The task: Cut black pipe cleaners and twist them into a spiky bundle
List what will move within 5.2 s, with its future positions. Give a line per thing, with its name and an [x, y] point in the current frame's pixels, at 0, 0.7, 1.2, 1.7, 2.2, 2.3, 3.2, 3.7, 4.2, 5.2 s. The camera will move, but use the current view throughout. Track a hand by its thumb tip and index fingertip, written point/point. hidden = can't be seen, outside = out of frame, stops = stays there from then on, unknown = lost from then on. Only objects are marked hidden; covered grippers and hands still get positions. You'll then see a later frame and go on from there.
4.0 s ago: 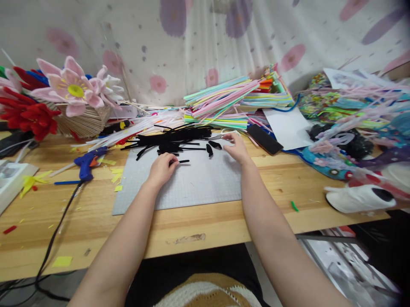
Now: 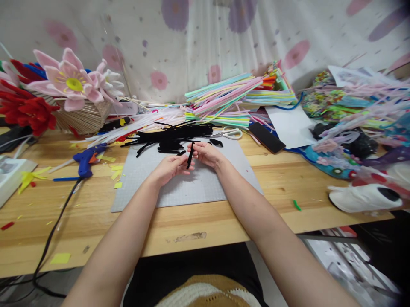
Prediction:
black pipe cleaner bundle: [190, 156] [192, 150] [193, 152] [199, 151] [195, 152] [195, 153] [192, 166] stops
short black pipe cleaner: hidden hidden hidden hidden hidden hidden [167, 154] [183, 152] stops
left hand: [190, 157]/[193, 160] [193, 160]/[191, 162] [195, 163]/[193, 161] [191, 156]/[191, 156] [195, 161]/[192, 161] [198, 163]/[194, 161] [173, 154]/[173, 155] [180, 159]/[180, 158] [169, 155]/[170, 156] [174, 161]/[175, 161]
right hand: [190, 146]/[188, 147] [190, 142]/[188, 147] [190, 142]/[192, 144] [197, 137]/[200, 138] [192, 140]/[194, 142] [193, 139]/[195, 141] [187, 149]/[186, 146] [183, 153]/[183, 151] [185, 154]/[182, 150] [189, 147]/[189, 141]

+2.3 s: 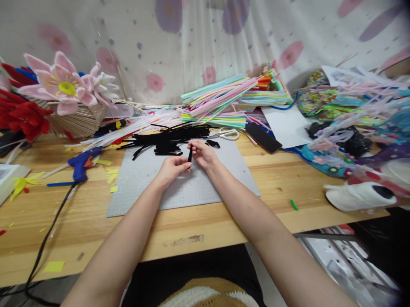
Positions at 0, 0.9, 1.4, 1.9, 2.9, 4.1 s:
black pipe cleaner bundle: [190, 155] [188, 168] stops
short black pipe cleaner: hidden [164, 156] [180, 154] [180, 156] [179, 154] [183, 161]
left hand: [194, 165]/[191, 163] [169, 156]/[170, 157] [177, 161]/[177, 160] [166, 158]/[167, 158] [171, 164]/[172, 163] [177, 162]/[178, 159]
right hand: [189, 141]/[192, 143] [183, 151]/[183, 148] [180, 155]/[179, 154] [181, 156]/[179, 152] [185, 149]/[186, 143] [185, 151]/[183, 148]

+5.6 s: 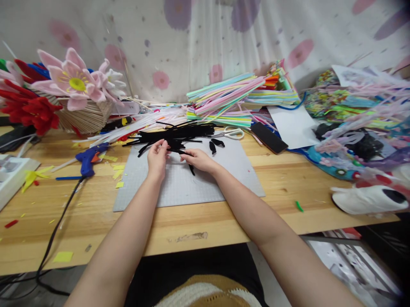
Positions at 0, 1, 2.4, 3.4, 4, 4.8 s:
short black pipe cleaner: [177, 151] [170, 149] [173, 145] [173, 148] [176, 146] [174, 163]
left hand: [167, 141]/[167, 142] [161, 137]/[165, 139] [167, 127]/[171, 133] [168, 133]/[169, 133] [170, 133]/[171, 135] [174, 151]/[172, 155]
right hand: [180, 156]/[180, 161] [174, 155]/[176, 161] [177, 156]/[179, 160] [175, 157]/[178, 163] [178, 155]/[180, 163] [185, 159]/[186, 154]

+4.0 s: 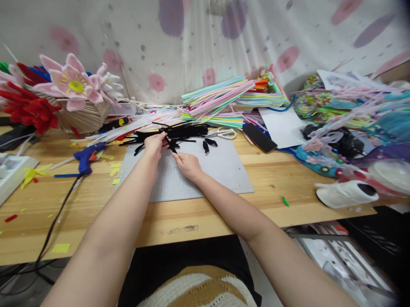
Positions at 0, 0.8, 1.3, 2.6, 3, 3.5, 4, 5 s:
black pipe cleaner bundle: hidden [184, 164] [184, 159] [185, 147] [183, 147] [184, 147] [180, 149] [182, 153]
short black pipe cleaner: [171, 146] [168, 162] [171, 163] hidden hidden hidden hidden hidden
left hand: [165, 133]/[166, 135] [169, 150]/[166, 154] [176, 155]/[174, 157] [179, 157]/[178, 158] [179, 155]/[179, 158] [175, 157]/[175, 160] [176, 155]/[177, 155] [180, 158]/[184, 158]
right hand: [173, 154]/[175, 162] [180, 157]/[181, 153] [182, 149]/[180, 144] [198, 140]/[200, 138] [192, 141]/[192, 137] [197, 140]/[198, 139] [185, 146]/[185, 142] [179, 145]/[184, 148]

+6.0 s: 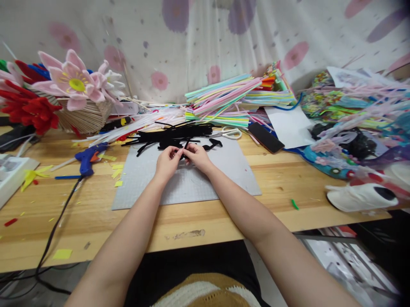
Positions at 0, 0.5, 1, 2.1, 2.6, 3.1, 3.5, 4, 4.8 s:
black pipe cleaner bundle: [183, 153] [185, 151] [186, 152] [174, 155] [170, 160] [172, 160] [170, 159] [177, 161] [177, 159]
left hand: [181, 150]/[180, 151] [176, 152]/[175, 154] [174, 150]/[172, 148] [173, 138]/[174, 144] [160, 139]/[167, 146] [163, 139]/[169, 147] [175, 148]/[173, 155] [178, 152]/[176, 152] [178, 156]/[175, 147]
right hand: [179, 149]/[185, 152] [193, 139]/[196, 145] [193, 137]/[197, 143] [173, 155]/[177, 159] [168, 157]/[175, 165] [171, 158]/[177, 166] [175, 156]/[175, 159] [176, 161]/[178, 158] [180, 152]/[183, 154]

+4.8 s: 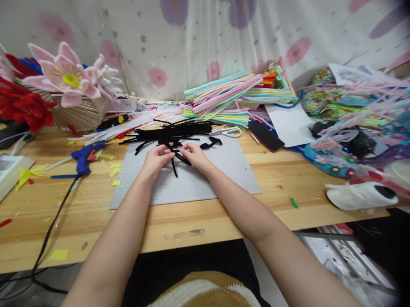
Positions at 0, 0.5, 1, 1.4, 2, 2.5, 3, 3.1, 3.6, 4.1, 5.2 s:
black pipe cleaner bundle: [176, 158] [173, 159] [173, 148] [168, 146] [164, 148] [166, 141] [167, 143] [166, 151] [158, 139] [162, 140] [165, 136]
left hand: [177, 154]/[174, 145] [175, 149]/[169, 147] [171, 140]/[169, 140] [158, 131]/[166, 133] [150, 132]/[154, 132] [157, 119]/[155, 120] [155, 120]/[156, 124] [154, 118]/[156, 124] [154, 123]/[153, 123] [100, 101]/[106, 101] [156, 127]/[163, 127]
right hand: [179, 150]/[182, 153] [174, 153]/[177, 155] [172, 148]/[173, 153] [171, 150]/[171, 158] [169, 151]/[170, 160] unknown

